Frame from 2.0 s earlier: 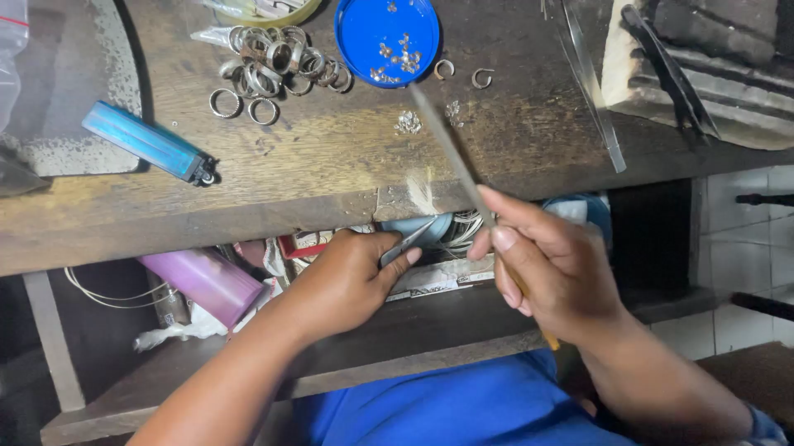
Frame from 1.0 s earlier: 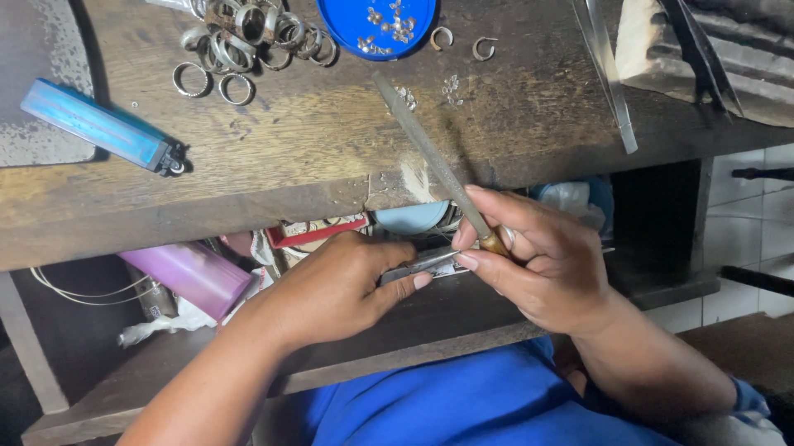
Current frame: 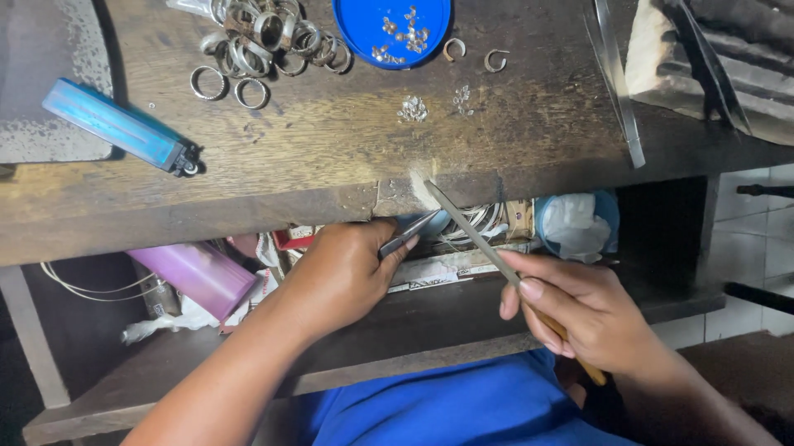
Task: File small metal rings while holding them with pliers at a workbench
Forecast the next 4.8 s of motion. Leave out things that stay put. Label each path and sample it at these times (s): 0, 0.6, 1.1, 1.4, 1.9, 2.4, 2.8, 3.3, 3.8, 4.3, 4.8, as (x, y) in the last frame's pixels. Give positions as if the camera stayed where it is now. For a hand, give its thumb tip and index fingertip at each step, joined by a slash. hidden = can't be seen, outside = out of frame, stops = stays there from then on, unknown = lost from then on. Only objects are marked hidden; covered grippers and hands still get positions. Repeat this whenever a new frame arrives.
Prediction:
metal file with wooden handle: (496, 260) (481, 243) (474, 238) (471, 180) (456, 209) (460, 205) (460, 190) (509, 257) (503, 255) (468, 200) (453, 223)
needle-nose pliers: (399, 240) (400, 240) (398, 241) (397, 256) (404, 271) (404, 274) (401, 263) (397, 242) (395, 241) (400, 266) (402, 281)
left hand: (411, 245)/(388, 261) (412, 246)/(391, 265) (409, 247)/(394, 264) (415, 263)/(390, 274) (421, 283)/(398, 290) (427, 285)/(408, 288) (418, 273)/(403, 275) (412, 246)/(390, 264) (409, 246)/(388, 265) (410, 277)/(400, 279) (424, 296)/(390, 299)
right hand: (530, 291)/(504, 247) (509, 268)/(484, 229) (499, 264)/(476, 223) (489, 243)/(491, 186) (461, 257)/(468, 200) (462, 267)/(471, 195) (461, 253)/(471, 184) (543, 285)/(519, 246) (536, 282)/(507, 244) (481, 256)/(482, 195) (463, 271)/(468, 216)

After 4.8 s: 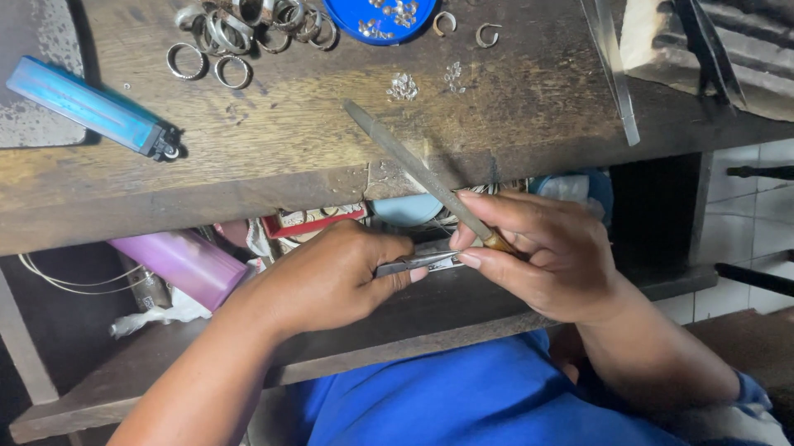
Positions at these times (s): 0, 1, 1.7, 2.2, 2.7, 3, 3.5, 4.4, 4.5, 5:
metal file with wooden handle: (452, 203) (489, 199) (500, 238) (474, 181) (453, 204) (457, 199) (457, 200) (460, 190) (472, 181) (509, 231)
needle-nose pliers: (401, 265) (392, 227) (395, 226) (399, 247) (403, 263) (403, 265) (405, 263) (402, 255) (396, 239) (390, 225)
left hand: (423, 279)/(388, 283) (409, 229)/(383, 252) (409, 230)/(381, 253) (418, 258)/(395, 267) (425, 275)/(395, 282) (427, 279)/(394, 282) (423, 275)/(391, 280) (416, 266)/(393, 271) (415, 246)/(399, 254) (407, 230)/(377, 253)
right hand: (463, 253)/(468, 196) (508, 242)/(502, 189) (532, 265)/(505, 224) (487, 237)/(486, 171) (466, 250)/(470, 196) (465, 254)/(471, 191) (465, 255)/(473, 191) (465, 247)/(473, 181) (477, 236)/(484, 175) (544, 254)/(513, 223)

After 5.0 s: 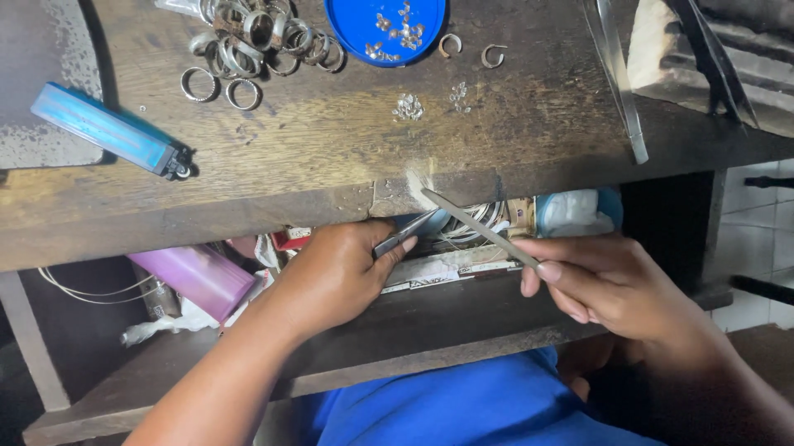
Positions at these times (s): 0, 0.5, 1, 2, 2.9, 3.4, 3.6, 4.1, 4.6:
metal file with wooden handle: (511, 249) (506, 245) (444, 217) (441, 216) (473, 243) (472, 218) (471, 190) (504, 136) (432, 13)
needle-nose pliers: (393, 240) (394, 242) (403, 270) (402, 276) (398, 244) (399, 241) (399, 254) (409, 280) (418, 300)
left hand: (410, 245)/(380, 268) (410, 247)/(383, 268) (410, 279)/(392, 290) (423, 285)/(401, 291) (409, 247)/(393, 263) (402, 250)/(389, 263) (408, 260)/(394, 271) (425, 289)/(409, 286) (420, 309)/(419, 298)
right hand: (547, 272)/(516, 241) (539, 267)/(510, 237) (464, 260)/(450, 202) (459, 263)/(455, 207) (493, 268)/(473, 226) (499, 244)/(473, 207) (486, 243)/(487, 186) (498, 199)/(505, 117) (433, 77)/outside

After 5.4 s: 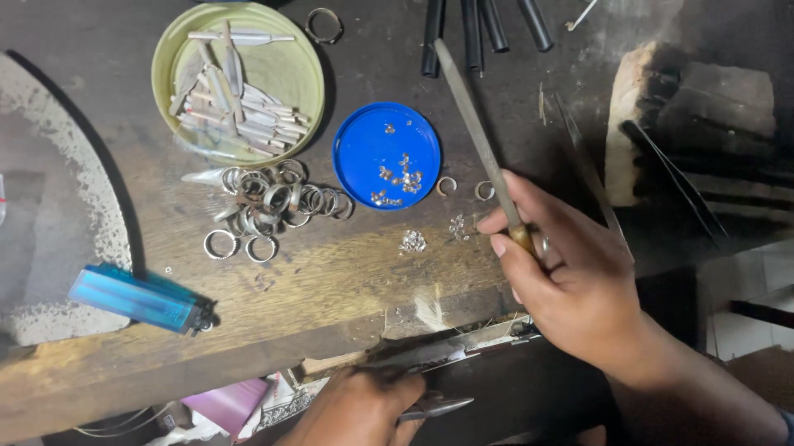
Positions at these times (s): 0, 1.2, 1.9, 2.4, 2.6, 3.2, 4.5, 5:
metal file with wooden handle: (501, 191) (479, 203) (479, 204) (497, 216) (526, 244) (468, 351) (469, 343) (482, 340)
needle-nose pliers: (424, 411) (428, 392) (428, 406) (438, 391) (421, 390) (412, 395) (401, 377) (405, 378)
left hand: (417, 425)/(418, 396) (440, 396)/(419, 402) (448, 409)/(425, 419) (470, 395)/(430, 425) (458, 394)/(419, 421) (460, 401)/(455, 412) (457, 383)/(451, 407) (459, 388)/(460, 409)
right hand: (504, 238)/(501, 182) (497, 253)/(488, 194) (488, 254)/(488, 186) (496, 265)/(498, 188) (510, 299)/(512, 193) (471, 387)/(465, 303) (468, 383)/(459, 321) (473, 382)/(476, 314)

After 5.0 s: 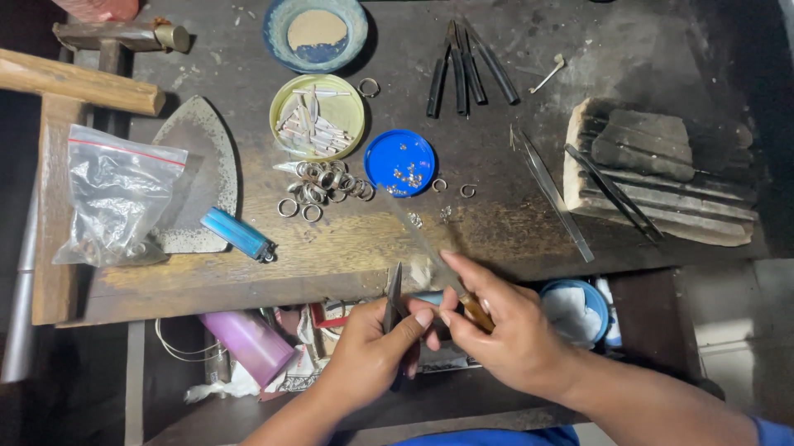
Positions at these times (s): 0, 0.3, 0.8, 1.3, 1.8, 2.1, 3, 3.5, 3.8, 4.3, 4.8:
metal file with wooden handle: (452, 280) (471, 249) (470, 251) (467, 255) (469, 253) (469, 253) (467, 255) (468, 236) (479, 221) (506, 331) (497, 328)
needle-nose pliers: (393, 302) (413, 323) (426, 324) (424, 320) (425, 320) (425, 321) (423, 323) (408, 325) (407, 317) stops
left hand: (431, 313)/(433, 335) (437, 328)/(411, 350) (438, 333)/(423, 339) (432, 330)/(422, 329) (430, 330)/(417, 332) (427, 333)/(418, 331) (423, 336)/(411, 335) (420, 332)/(400, 345) (409, 326)/(392, 337) stops
right hand: (445, 316)/(447, 257) (466, 288)/(462, 221) (469, 281)/(455, 225) (459, 287)/(451, 229) (455, 290)/(453, 227) (456, 290)/(454, 227) (455, 291)/(454, 228) (476, 270)/(469, 218) (497, 263)/(483, 208) (530, 346)/(503, 316) (525, 350)/(498, 316)

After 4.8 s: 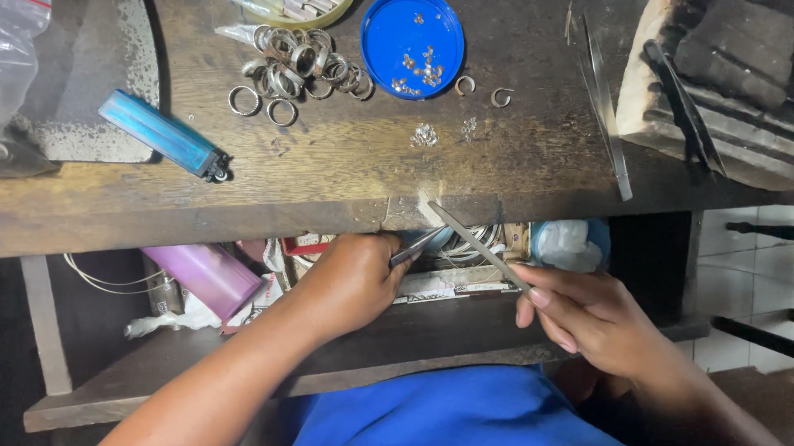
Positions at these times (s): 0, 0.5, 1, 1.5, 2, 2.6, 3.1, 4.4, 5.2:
metal file with wooden handle: (511, 275) (507, 271) (501, 265) (498, 264) (495, 265) (468, 234) (468, 234) (476, 263) (478, 264)
needle-nose pliers: (406, 254) (407, 251) (406, 250) (406, 250) (403, 251) (413, 284) (414, 289) (403, 251) (406, 251)
left hand: (408, 260)/(387, 275) (410, 260)/(393, 274) (413, 259)/(392, 275) (414, 258)/(388, 278) (414, 257)/(387, 277) (434, 295)/(410, 303) (440, 302)/(408, 305) (419, 259)/(397, 277) (421, 260)/(393, 284)
right hand: (540, 300)/(515, 262) (534, 295)/(507, 260) (532, 291)/(504, 256) (526, 290)/(501, 254) (521, 291)/(497, 253) (467, 282)/(480, 226) (471, 281)/(488, 232) (498, 292)/(479, 250) (499, 290)/(479, 251)

